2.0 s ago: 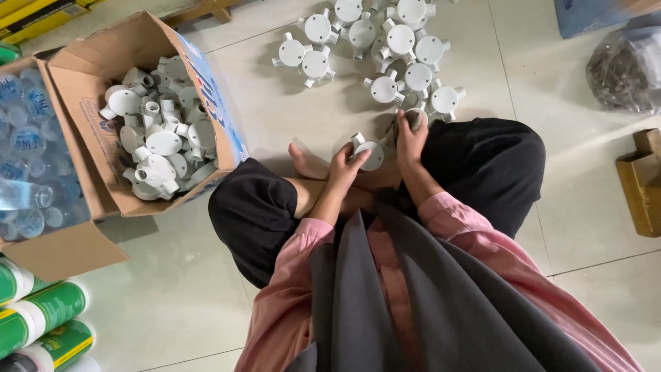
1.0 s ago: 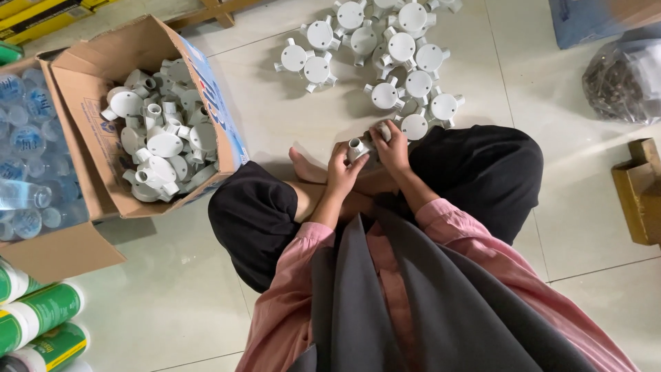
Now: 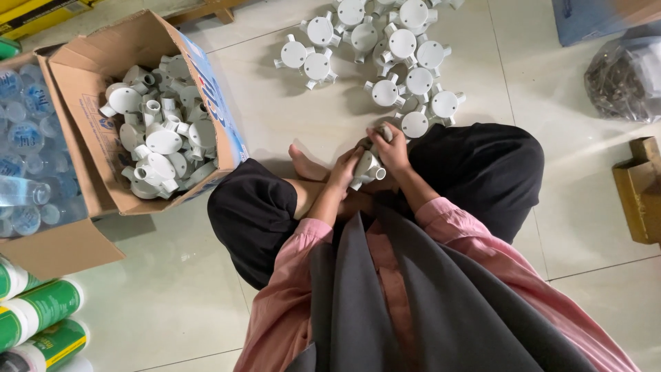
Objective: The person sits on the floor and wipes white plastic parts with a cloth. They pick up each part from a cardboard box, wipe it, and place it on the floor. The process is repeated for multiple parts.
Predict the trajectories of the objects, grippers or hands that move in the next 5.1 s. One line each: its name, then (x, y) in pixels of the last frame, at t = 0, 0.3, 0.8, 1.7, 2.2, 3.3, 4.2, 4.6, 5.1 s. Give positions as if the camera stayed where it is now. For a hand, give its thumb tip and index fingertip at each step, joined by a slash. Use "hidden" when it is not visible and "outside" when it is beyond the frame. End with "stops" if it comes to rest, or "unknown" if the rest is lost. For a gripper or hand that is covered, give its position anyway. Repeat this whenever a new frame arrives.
grey-brown cloth: (378, 136) (366, 139) (359, 139) (348, 147) (356, 152) (369, 135) (350, 155) (378, 139) (366, 134)
white plastic junction box: (368, 168) (351, 150) (349, 150) (336, 147) (335, 143) (361, 149) (335, 145) (359, 147) (335, 151)
left hand: (365, 146)/(371, 152) (338, 137)/(344, 147) (371, 154)/(342, 127) (337, 134)/(340, 137) (325, 136)/(324, 132) (371, 154)/(357, 135) (326, 126)/(328, 119) (347, 142)/(354, 138) (331, 146)/(322, 162)
right hand: (367, 130)/(373, 134) (364, 128)/(357, 119) (359, 147)/(354, 122) (347, 165)/(335, 143) (350, 154)/(347, 129) (371, 142)/(359, 128) (348, 159)/(340, 132) (376, 132)/(371, 117) (366, 126)/(364, 125)

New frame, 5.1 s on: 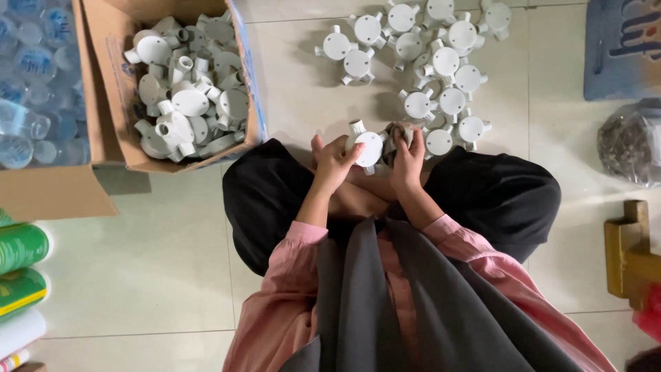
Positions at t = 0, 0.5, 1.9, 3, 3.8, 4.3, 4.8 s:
grey-brown cloth: (399, 138) (321, 135) (450, 120) (416, 137) (395, 150) (391, 145) (382, 144)
white plastic junction box: (366, 148) (200, 95) (218, 64) stops
white plastic junction box: (417, 104) (417, 104) (419, 101) (385, 149) (372, 145) stops
left hand: (370, 142)/(354, 156) (192, 111)/(184, 104) (405, 130)/(433, 106) (384, 166)/(381, 137) (374, 128)/(371, 124) (374, 137)/(377, 125) (362, 138)/(370, 132)
right hand: (400, 131)/(399, 129) (323, 119)/(320, 114) (448, 123)/(454, 112) (413, 141)/(414, 123) (389, 151)/(390, 131) (386, 145)/(382, 123) (370, 170)/(365, 141)

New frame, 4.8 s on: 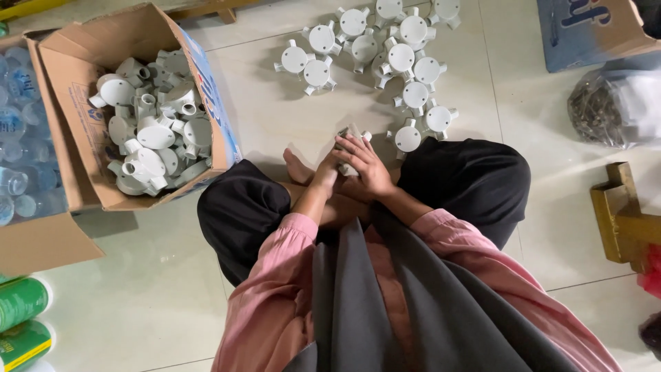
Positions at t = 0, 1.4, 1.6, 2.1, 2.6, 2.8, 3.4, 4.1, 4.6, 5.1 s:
grey-brown cloth: (348, 150) (378, 129) (374, 132) (385, 125) (364, 144) (373, 138) (369, 136) (375, 138) (343, 154) (364, 138)
white plastic junction box: (351, 148) (359, 158) (354, 152) (344, 148) (356, 162) (357, 162) (356, 160) (357, 159) (338, 145) (351, 141)
left hand: (337, 145)/(344, 137) (349, 145)/(359, 140) (350, 144)/(356, 135) (346, 145)/(348, 130) (358, 158)/(360, 153) (364, 155)/(358, 151) (366, 161)/(361, 148) (359, 158)/(349, 141) (326, 142)/(330, 134) (348, 147)/(345, 130)
right hand: (341, 176)/(332, 149) (379, 122)/(375, 122) (377, 123)/(372, 118) (388, 125)/(381, 110) (358, 142)/(357, 132) (369, 132)/(370, 127) (361, 134)/(364, 128) (368, 136)/(368, 126) (334, 176)/(328, 145) (363, 144)/(359, 113)

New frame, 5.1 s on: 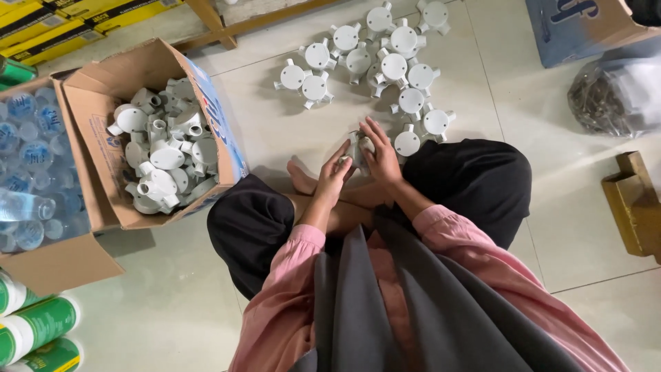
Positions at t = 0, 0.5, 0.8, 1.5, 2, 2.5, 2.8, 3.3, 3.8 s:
grey-brown cloth: (365, 148) (381, 137) (367, 149) (368, 149) (362, 161) (370, 147) (363, 145) (366, 146) (351, 134)
white plastic junction box: (352, 152) (367, 159) (352, 161) (360, 175) (341, 158) (347, 165) (354, 168) (354, 166) (336, 158)
left hand: (349, 158)/(346, 142) (353, 158)/(353, 144) (342, 151)/(345, 144) (369, 167)/(363, 155) (334, 151)/(328, 145) (340, 160)/(336, 150) (348, 167)/(342, 151) (350, 157)/(349, 145) (321, 153)/(316, 147)
right hand: (364, 153)/(358, 124) (375, 135)/(373, 126) (364, 140)/(360, 132) (367, 149)/(364, 134) (352, 149)/(357, 142) (373, 138)/(378, 129) (360, 144)/(358, 144) (362, 142)/(360, 132) (349, 129)/(347, 126)

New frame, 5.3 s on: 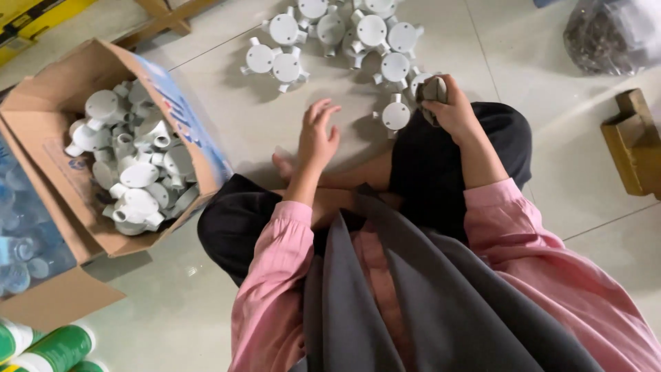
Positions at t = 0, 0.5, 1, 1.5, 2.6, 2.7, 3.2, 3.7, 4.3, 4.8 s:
grey-brown cloth: (431, 95) (441, 68) (381, 108) (365, 121) (352, 124) (361, 115) (357, 123) (348, 127) (353, 122) (353, 121)
white plastic junction box: (396, 116) (402, 116) (355, 125) (324, 129) (336, 137) (346, 138) (338, 128) (329, 132) (337, 137) (334, 125)
white plastic junction box: (420, 85) (420, 85) (372, 117) (347, 124) stops
left hand: (333, 128)/(338, 107) (400, 124)/(414, 110) (359, 145)/(354, 104) (338, 147)/(310, 123) (347, 143)/(342, 120) (353, 143)/(350, 123) (338, 130)/(323, 112) (341, 139)/(328, 123) (350, 144)/(341, 127) (329, 122)/(327, 116)
right hand: (423, 99)/(428, 78) (439, 76)/(441, 67) (377, 112)/(380, 95) (358, 125)/(359, 101) (347, 116)/(345, 110) (358, 107)/(356, 108) (357, 108)/(350, 109) (346, 120)/(340, 105) (346, 120)/(344, 113) (354, 111)/(345, 103)

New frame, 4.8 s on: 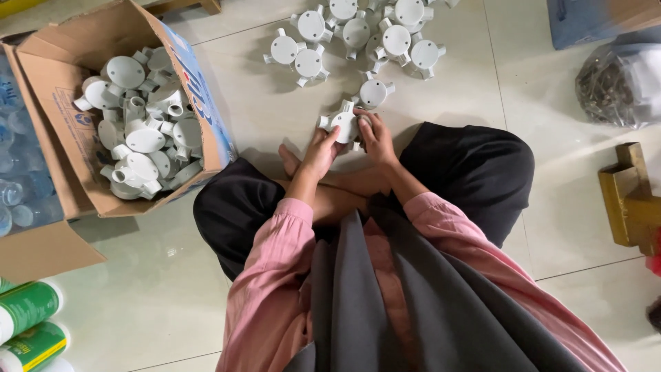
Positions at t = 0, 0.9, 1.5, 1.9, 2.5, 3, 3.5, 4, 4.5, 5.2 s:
grey-brown cloth: (362, 126) (349, 125) (335, 153) (330, 159) (365, 126) (379, 127) (377, 129) (340, 152) (353, 140) (351, 141)
white plastic junction box: (343, 126) (333, 121) (330, 129) (326, 126) (332, 124) (332, 122) (351, 134) (342, 120) stops
left hand: (339, 123)/(337, 118) (328, 119)/(325, 104) (313, 117)/(324, 106) (306, 116)/(326, 105) (324, 117)/(330, 109) (340, 128)/(329, 113) (357, 142)/(348, 123) (338, 119)/(328, 103) (344, 126)/(333, 110) (343, 128)/(334, 111)
right hand: (365, 117)/(357, 107) (351, 135)/(351, 106) (339, 159)/(320, 139) (333, 168)/(316, 148) (368, 122)/(361, 107) (381, 126)/(372, 111) (379, 119)/(377, 114) (339, 148)/(333, 140) (357, 126)/(353, 118) (350, 133)/(348, 129)

